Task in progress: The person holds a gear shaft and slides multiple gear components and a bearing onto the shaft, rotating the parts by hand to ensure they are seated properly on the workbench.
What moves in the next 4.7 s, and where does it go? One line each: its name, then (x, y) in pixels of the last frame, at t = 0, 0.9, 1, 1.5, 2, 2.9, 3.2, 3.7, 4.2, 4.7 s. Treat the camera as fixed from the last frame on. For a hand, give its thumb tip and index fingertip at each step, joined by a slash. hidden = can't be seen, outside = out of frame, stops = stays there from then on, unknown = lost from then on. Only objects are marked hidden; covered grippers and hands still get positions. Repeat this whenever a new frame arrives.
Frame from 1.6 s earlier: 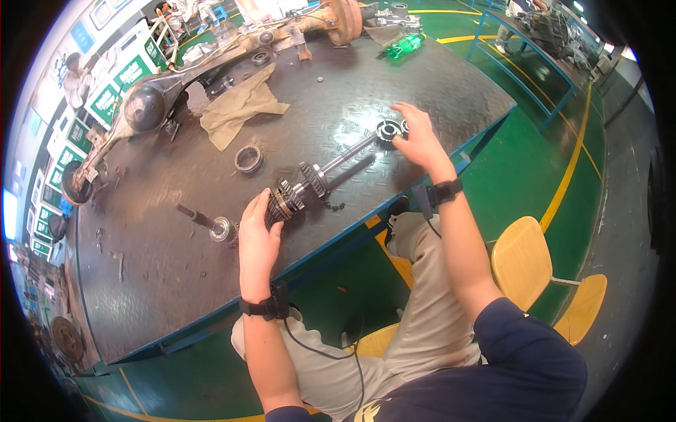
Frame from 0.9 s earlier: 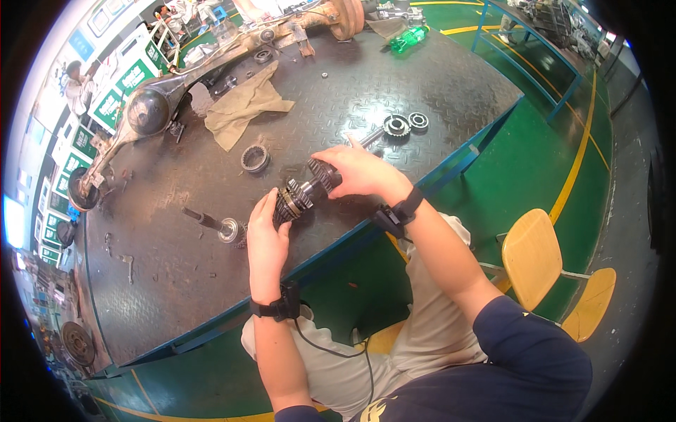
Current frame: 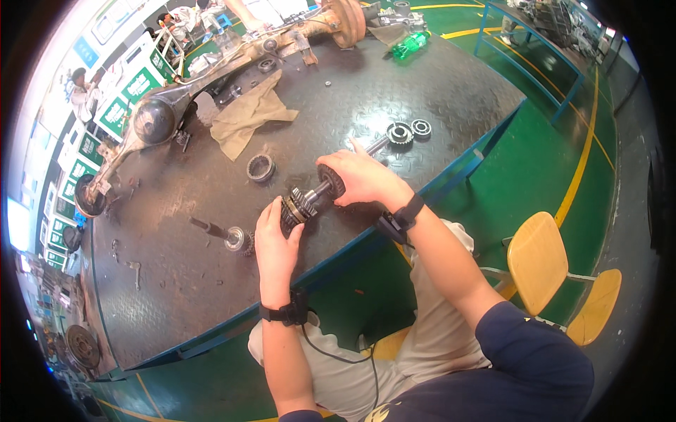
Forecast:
large dark helical gear: (332, 181) (325, 184) (324, 185) (327, 183) (322, 183) (310, 192) stops
small steel hub gear: (399, 134) (399, 134) (399, 134) (399, 134) (399, 134) (399, 134) (396, 137) (392, 138) (379, 134) (376, 140)
right hand: (341, 200)/(320, 164) (336, 202)/(311, 167) (336, 203)/(309, 168) (339, 199)/(315, 159) (335, 176)/(319, 169) (348, 174)/(330, 156) (397, 150)/(387, 124) (390, 152)/(392, 124) (374, 137)/(382, 123) (370, 149)/(376, 132)

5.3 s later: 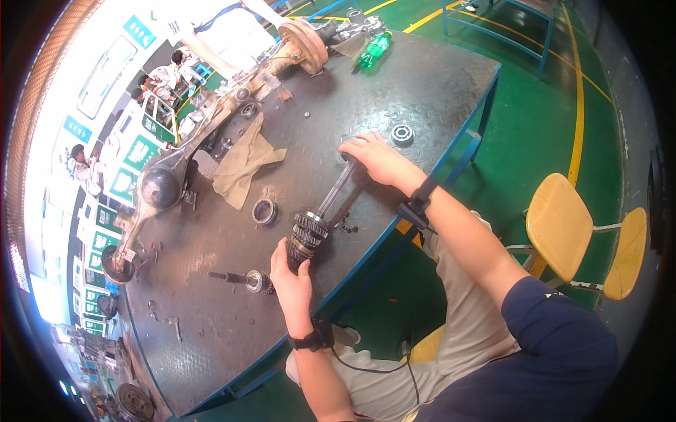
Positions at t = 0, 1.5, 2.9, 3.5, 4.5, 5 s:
small steel hub gear: (352, 156) (322, 218) (325, 212) (322, 218) stops
small ball bearing: (402, 134) (371, 143) (338, 195) (354, 169) (336, 213) (366, 174)
right hand: (365, 162)/(339, 151) (367, 150)/(367, 127) (348, 204)/(325, 193) (362, 184)/(341, 163) (344, 226)/(326, 208) (373, 187)/(354, 168)

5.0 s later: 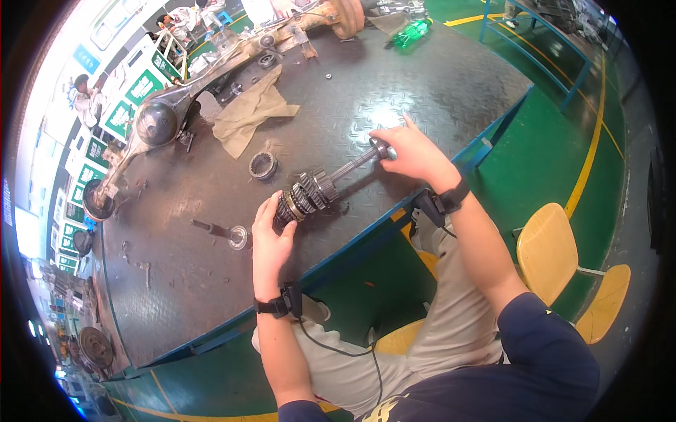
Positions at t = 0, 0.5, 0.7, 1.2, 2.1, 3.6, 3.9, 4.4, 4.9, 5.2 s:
small ball bearing: (381, 149) (349, 171) (340, 176) (380, 146) (375, 146) (385, 142) (387, 137) (349, 171) (340, 179) (367, 158)
right hand: (384, 164)/(370, 141) (358, 183)/(337, 155) (345, 191)/(327, 166) (383, 157)/(368, 134) (376, 158)/(365, 137) (382, 151)/(374, 129) (391, 150)/(377, 121) (361, 184)/(339, 155) (350, 185)/(332, 166) (368, 166)/(358, 147)

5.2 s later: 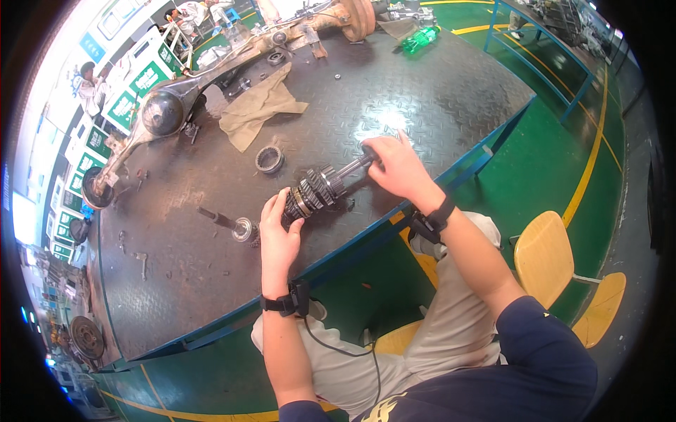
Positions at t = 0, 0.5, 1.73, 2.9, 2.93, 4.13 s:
small ball bearing: (373, 157) (389, 146) (391, 143) (393, 141) (392, 142) (365, 162)
right hand: (374, 165)/(365, 146) (392, 154)/(385, 133) (393, 154)/(383, 132) (399, 155)/(385, 129) (398, 156)/(384, 130) (371, 174)/(356, 154)

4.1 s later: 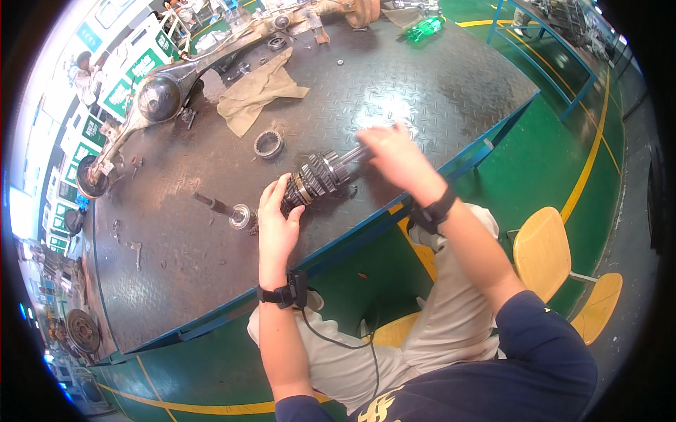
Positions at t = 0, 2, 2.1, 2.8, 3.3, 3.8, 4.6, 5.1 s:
small ball bearing: (368, 149) (372, 147) (360, 155) (383, 136) (375, 140) (367, 144) (341, 162) (357, 165)
right hand: (374, 161)/(359, 140) (379, 156)/(365, 136) (368, 162)/(354, 143) (389, 147)/(377, 124) (344, 167)/(332, 150) (377, 152)/(363, 131) (348, 171)/(333, 150) (359, 176)/(349, 152)

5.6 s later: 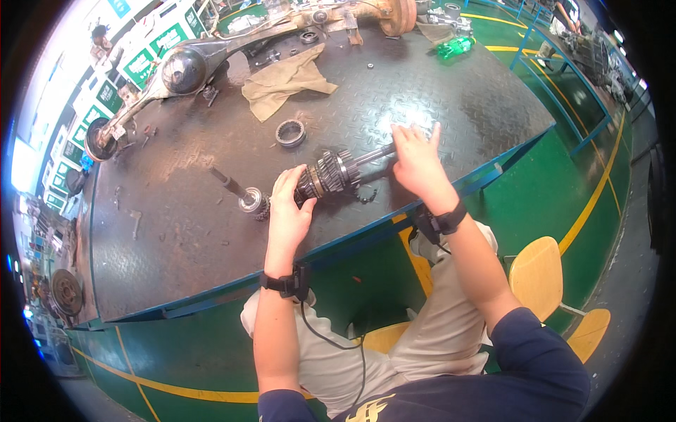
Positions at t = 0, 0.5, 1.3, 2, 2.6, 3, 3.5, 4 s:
small ball bearing: (399, 148) (360, 164) (375, 157) (380, 158) (368, 163) (359, 166) (414, 143) (359, 167)
right hand: (405, 158)/(396, 126) (366, 178)/(351, 150) (383, 166)/(374, 140) (381, 165)/(373, 144) (364, 180)/(353, 148) (366, 178)/(354, 152) (414, 149)/(411, 128) (365, 178)/(351, 152)

